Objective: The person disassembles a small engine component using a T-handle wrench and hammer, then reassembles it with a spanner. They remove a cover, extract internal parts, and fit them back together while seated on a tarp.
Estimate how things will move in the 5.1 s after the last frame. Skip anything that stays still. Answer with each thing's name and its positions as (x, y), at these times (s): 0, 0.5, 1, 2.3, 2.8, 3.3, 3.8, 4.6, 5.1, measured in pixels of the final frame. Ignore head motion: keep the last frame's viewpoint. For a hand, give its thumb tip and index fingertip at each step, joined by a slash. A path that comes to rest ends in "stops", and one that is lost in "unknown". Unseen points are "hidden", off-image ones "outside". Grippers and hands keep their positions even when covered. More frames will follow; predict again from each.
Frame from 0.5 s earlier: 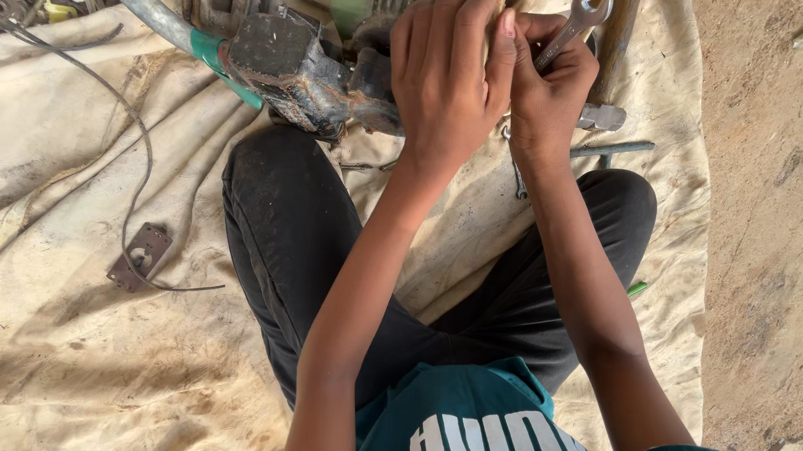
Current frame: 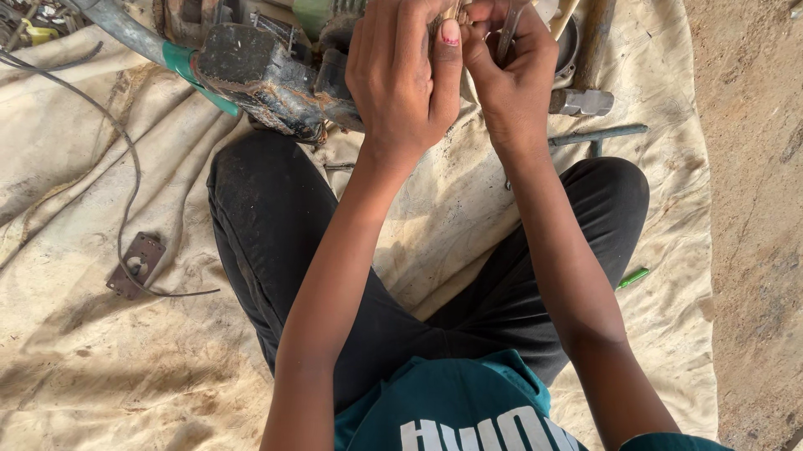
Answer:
green motor pump with bent pipe and wooden base: (320, 56) (363, 39) (411, 9) outside outside outside outside (331, 39) (325, 44)
silver open-ended spanner: (509, 30) (519, 35) (507, 30) (499, 24) (521, 27) (494, 43) (505, 8) (460, 54) (450, 77)
left hand: (445, 27)/outside (476, 36)/(471, 13) (491, 11)/outside outside outside outside outside (432, 7)/outside (436, 17)/(415, 0)
right hand: (466, 26)/(473, 33) (481, 30)/(486, 31) (475, 21)/(471, 36) (469, 10)/(486, 2) (461, 9)/(476, 6) (457, 12)/(471, 17) (477, 24)/outside (455, 79)/(466, 31) (449, 84)/(466, 39)

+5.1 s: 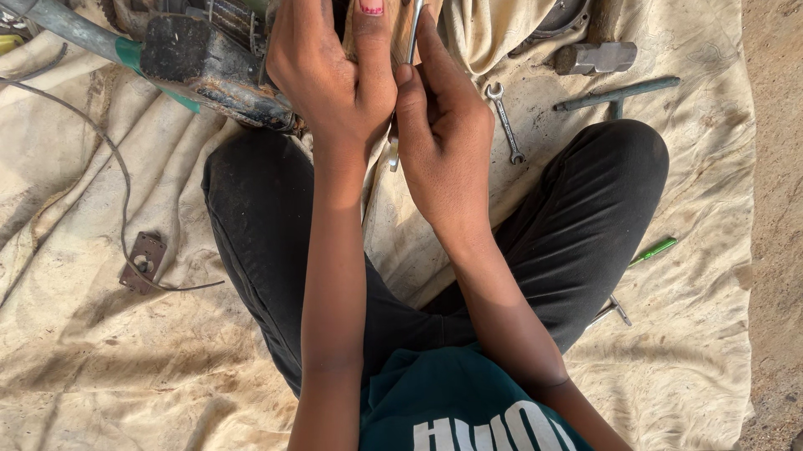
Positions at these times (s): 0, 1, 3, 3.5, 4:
green motor pump with bent pipe and wooden base: (251, 44) (252, 47) (255, 37) (274, 22) (288, 36)
silver open-ended spanner: (408, 63) (395, 74) hidden hidden hidden
left hand: outside (368, 9)/(358, 9) (369, 14)/outside outside (388, 18)/outside

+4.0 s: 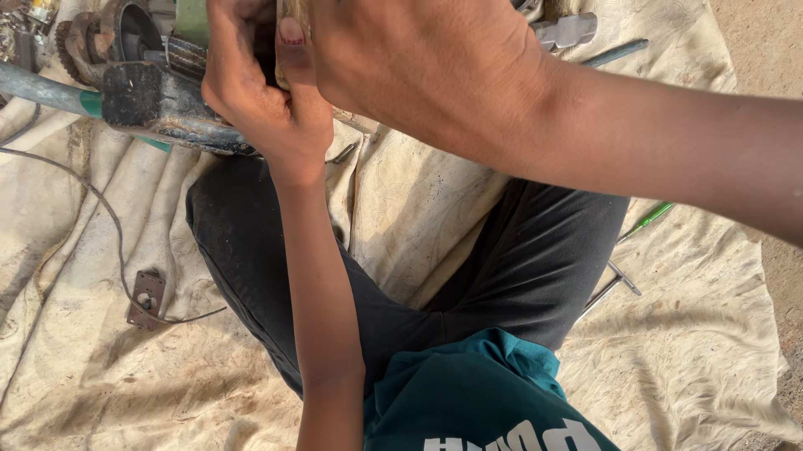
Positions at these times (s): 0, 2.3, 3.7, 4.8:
green motor pump with bent pipe and wooden base: (198, 60) (182, 64) (183, 78) (189, 77)
left hand: (291, 26)/outside (294, 15)/outside (300, 11)/(289, 4) (303, 19)/(296, 23)

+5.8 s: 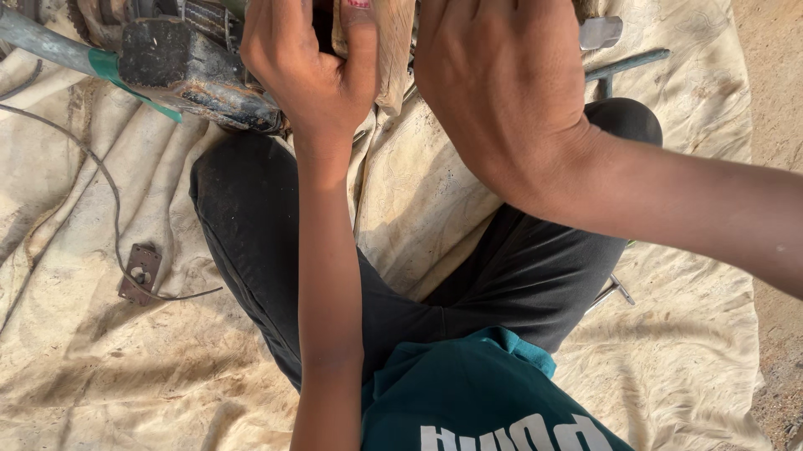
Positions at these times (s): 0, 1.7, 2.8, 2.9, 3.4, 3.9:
green motor pump with bent pipe and wooden base: (232, 44) (266, 9) (260, 5) (258, 3) (257, 7) (257, 11)
left hand: outside (359, 3)/outside (364, 2)/outside (366, 4)/outside stops
right hand: (501, 23)/(506, 41) outside/(509, 17) unknown

